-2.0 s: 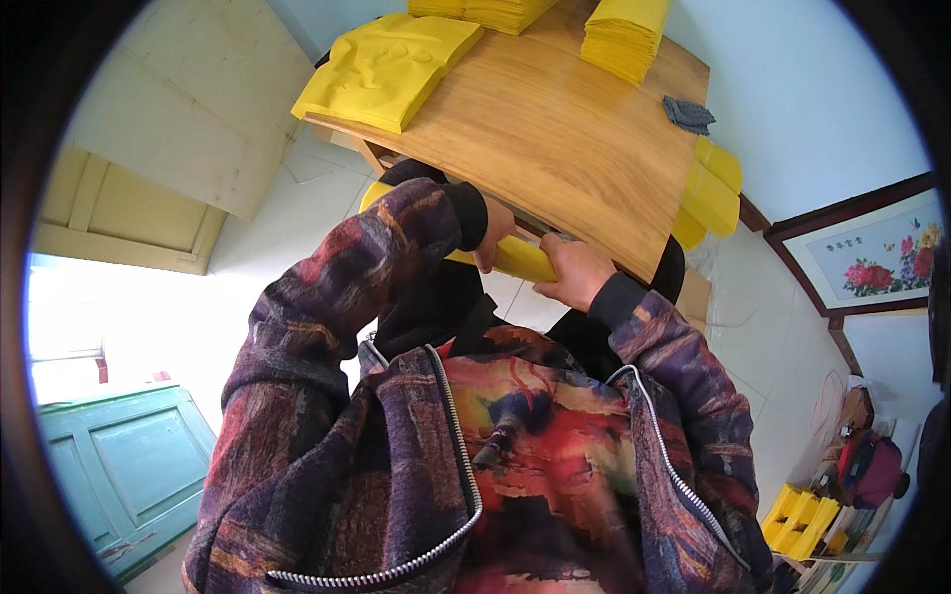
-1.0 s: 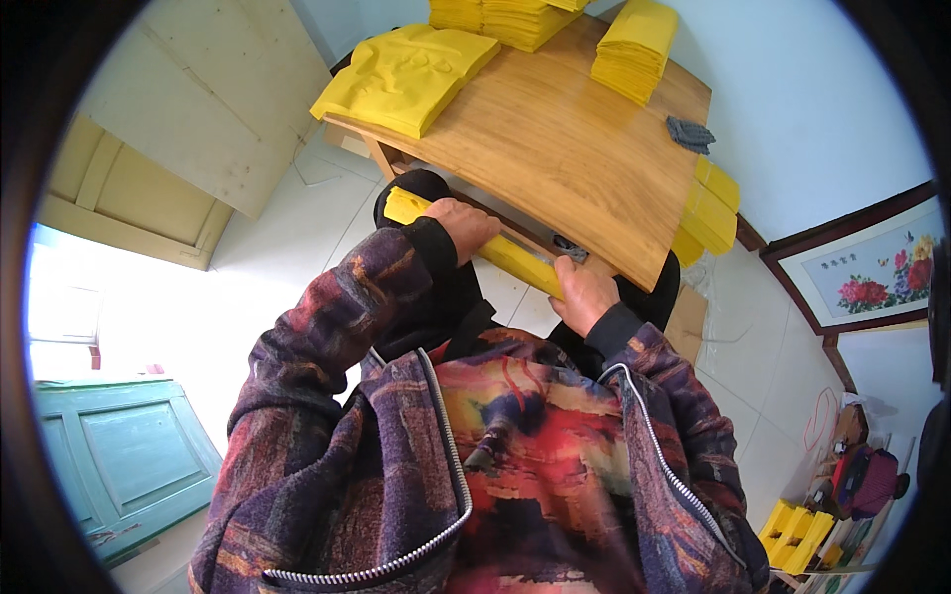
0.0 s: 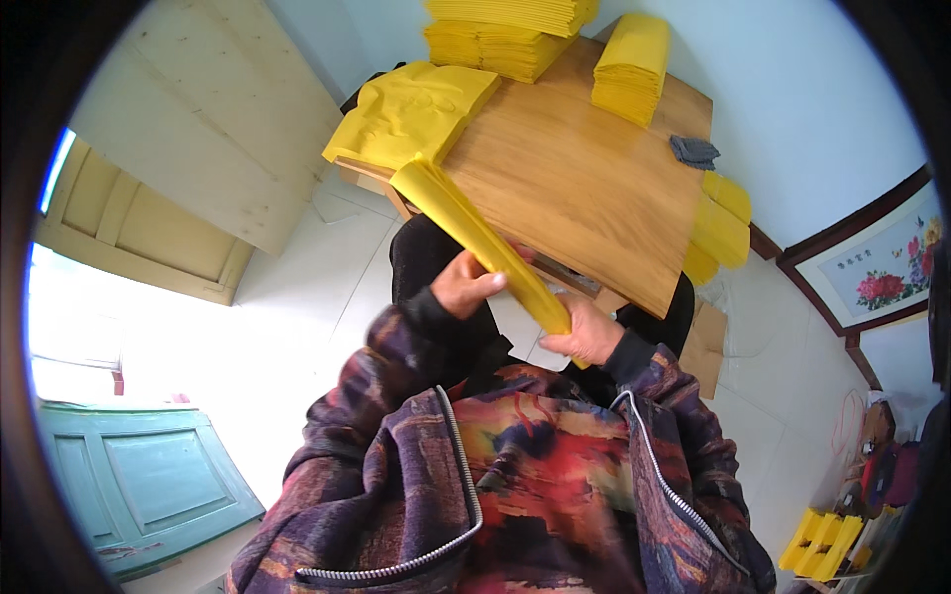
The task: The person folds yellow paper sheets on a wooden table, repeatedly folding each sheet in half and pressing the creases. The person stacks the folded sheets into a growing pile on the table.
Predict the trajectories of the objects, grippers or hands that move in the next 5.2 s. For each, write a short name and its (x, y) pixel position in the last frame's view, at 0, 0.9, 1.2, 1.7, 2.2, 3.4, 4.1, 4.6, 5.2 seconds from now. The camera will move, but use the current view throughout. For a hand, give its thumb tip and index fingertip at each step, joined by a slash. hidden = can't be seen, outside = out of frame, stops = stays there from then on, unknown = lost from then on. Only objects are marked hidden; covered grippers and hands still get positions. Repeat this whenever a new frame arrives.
yellow paper sheet: (498, 255) (515, 241) (496, 253) (498, 252) (490, 256) (511, 261) (519, 253) (522, 246) (531, 255)
left hand: (501, 278)/(515, 243) (378, 187)/(432, 166) (472, 215)/(488, 220) (485, 196)/(490, 202) (452, 186)/(461, 186) (465, 192)/(471, 194) (485, 186)/(481, 196) (490, 182)/(489, 187) (481, 179)/(485, 183)
right hand: (542, 345)/(540, 321) (549, 345)/(547, 334) (534, 352)/(534, 340) (528, 344)/(530, 328) (543, 360)/(539, 341) (569, 366)/(565, 358) (566, 327)/(579, 303) (575, 342)/(579, 319) (587, 356)/(580, 348)

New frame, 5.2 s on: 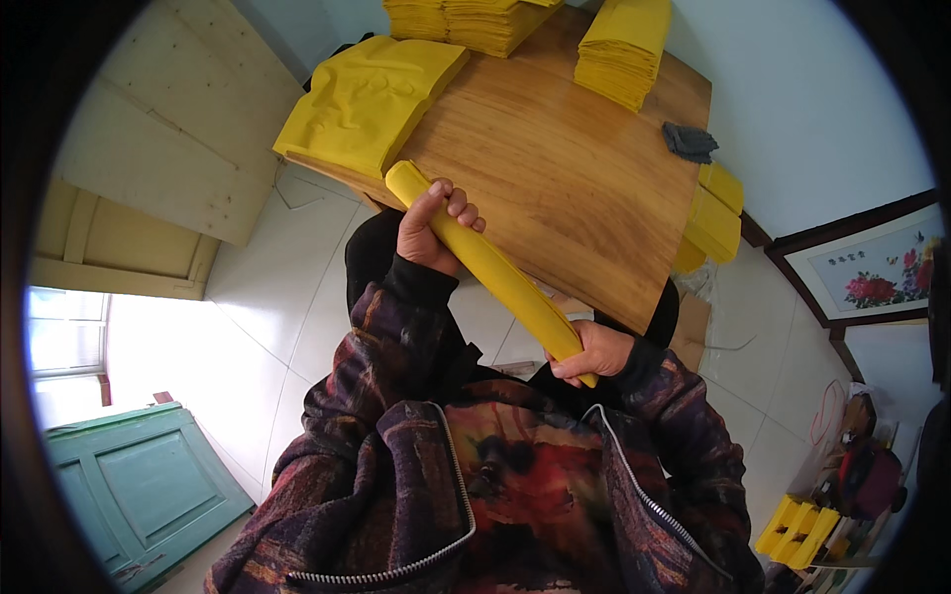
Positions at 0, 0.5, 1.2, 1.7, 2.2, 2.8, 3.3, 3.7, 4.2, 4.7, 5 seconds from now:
yellow paper sheet: (496, 270) (507, 244) (518, 233) (520, 221) (537, 211) (545, 207) (545, 209) (546, 207) (547, 202) (551, 202) (550, 189)
left hand: (436, 186)/(442, 188) (426, 159)/(427, 169) (423, 142)/(427, 154) (428, 152)/(437, 163) (451, 190)/(425, 166) (516, 243)/(535, 217) (516, 244)/(534, 208) (529, 237)/(540, 199) (528, 239)/(539, 205) (535, 243)/(542, 203) (545, 249)/(550, 204)
right hand: (558, 377)/(551, 365) (572, 323)/(576, 296) (581, 299)/(585, 276) (599, 276)/(604, 244) (603, 274)/(604, 245) (607, 267)/(601, 254) (606, 270)/(601, 265) (604, 261)/(615, 247) (571, 212)/(580, 212) (574, 203)/(576, 201) (582, 180)/(589, 177)

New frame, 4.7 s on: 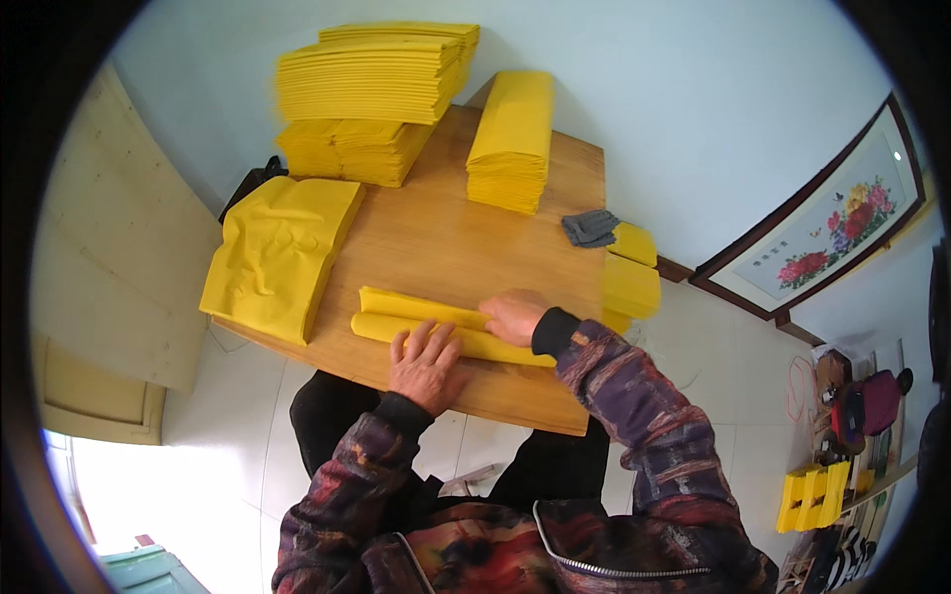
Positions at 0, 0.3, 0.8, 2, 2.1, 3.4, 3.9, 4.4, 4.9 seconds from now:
yellow paper sheet: (468, 331) (464, 319) (466, 297) (465, 300) (465, 299) (465, 296) (472, 294) (478, 295) (471, 301)
left hand: (461, 375)/(459, 338) (472, 379)/(467, 337) (483, 409)/(487, 365) (473, 440)/(477, 386) (472, 439)/(477, 386) (455, 414)/(467, 375) (424, 329)/(406, 291) (410, 326)/(389, 289) unknown
right hand: (490, 325)/(492, 320) (493, 300)/(499, 293) (505, 240)/(506, 235) (503, 228)/(511, 221) (503, 228)/(512, 221) (462, 351)/(466, 326) (449, 356)/(466, 315) (530, 321)/(560, 286) (501, 281)/(528, 251)

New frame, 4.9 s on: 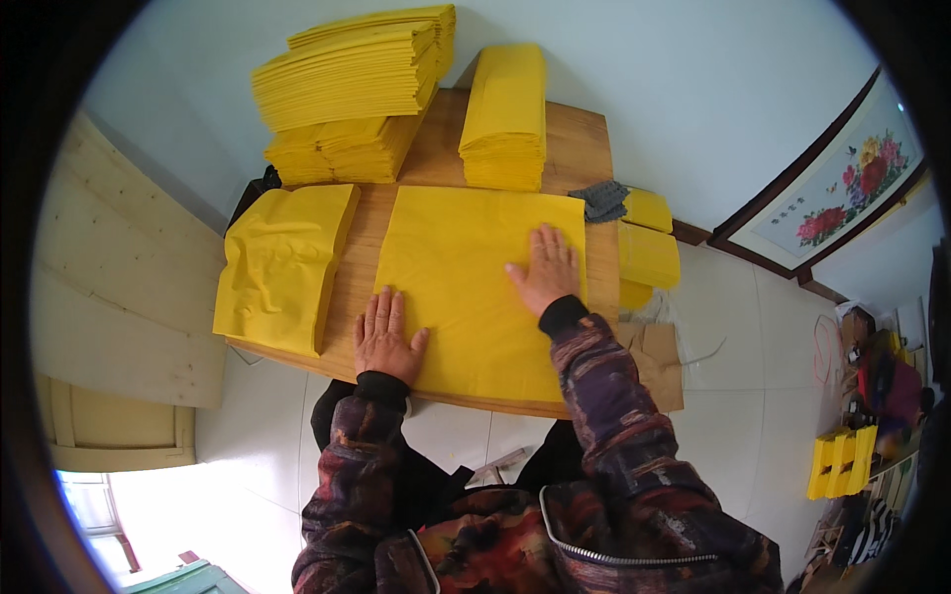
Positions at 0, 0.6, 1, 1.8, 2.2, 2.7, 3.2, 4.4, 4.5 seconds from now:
yellow paper sheet: (483, 290) (476, 296) (474, 295) (475, 299) (453, 302) (479, 302) (482, 316) stops
right hand: (511, 266)/(537, 232) (442, 276)/(456, 237) (512, 240)/(536, 212) (518, 268)/(538, 237) (521, 261)/(539, 231) (538, 394)/(547, 346) (567, 413)/(564, 370) (585, 388)/(573, 375) (589, 385)/(576, 375)

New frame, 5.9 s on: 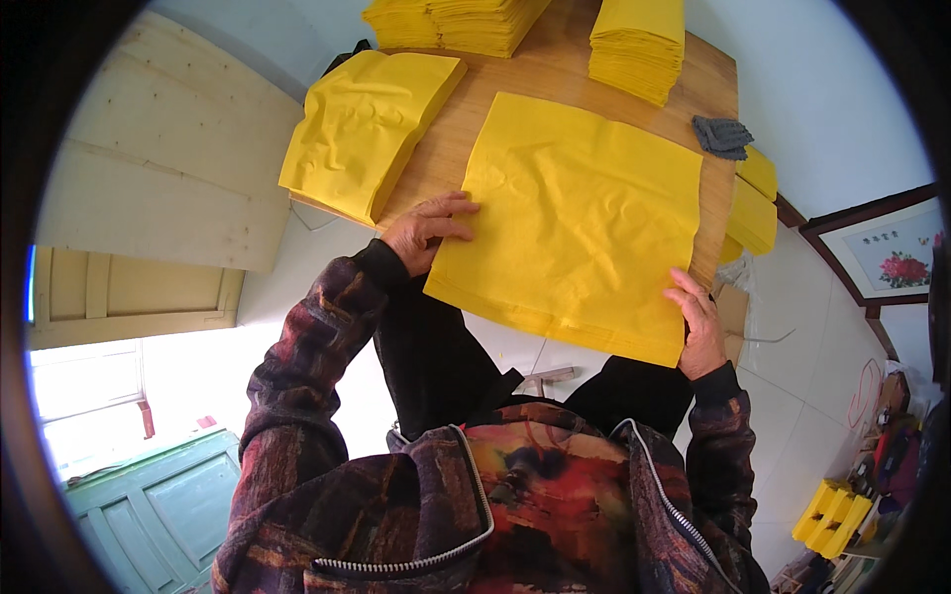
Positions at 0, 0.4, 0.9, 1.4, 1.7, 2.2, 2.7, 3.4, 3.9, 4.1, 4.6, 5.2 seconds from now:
yellow paper sheet: (574, 220) (580, 222) (585, 192) stops
left hand: (454, 246)/(469, 238) (452, 243)/(469, 231) (454, 204)/(458, 205) (459, 200)/(451, 203) (458, 204)/(451, 199) (453, 198)/(453, 177) (458, 196)/(464, 195) stops
right hand: (664, 320)/(671, 296) (668, 311)/(670, 295) (685, 263)/(683, 258) (683, 243)/(688, 254) (679, 245)/(685, 253) (680, 248)/(685, 256) (677, 246)/(684, 252) (681, 249)/(687, 253) (679, 249)/(686, 252) (678, 249)/(686, 250) (677, 240)/(686, 234) (636, 236)/(677, 221)

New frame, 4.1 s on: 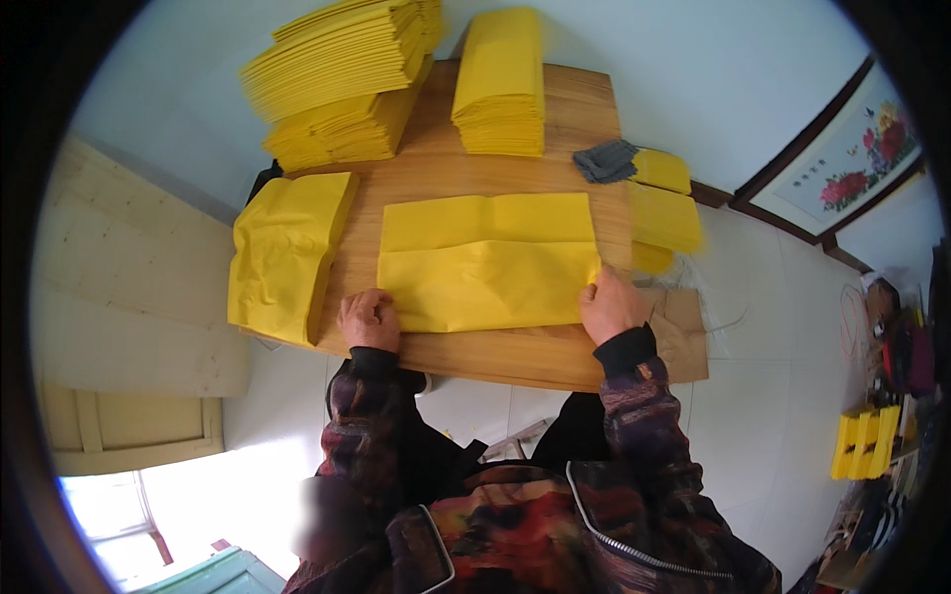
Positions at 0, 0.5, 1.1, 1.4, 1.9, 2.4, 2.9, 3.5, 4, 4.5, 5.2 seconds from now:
left hand: (382, 305)/(386, 300) (380, 304)/(385, 300) (380, 303)/(384, 297) (521, 317)/(522, 280) (484, 320)/(463, 273) (483, 320)/(462, 273) unknown
right hand: (591, 286)/(601, 283) (587, 279)/(595, 269) (548, 289)/(583, 260) (547, 288)/(583, 260) (544, 294)/(575, 258) (485, 384)/(506, 314) (553, 382)/(593, 312) (497, 354)/(505, 298) (506, 354)/(516, 299) (500, 354)/(516, 299) (476, 351)/(488, 298)

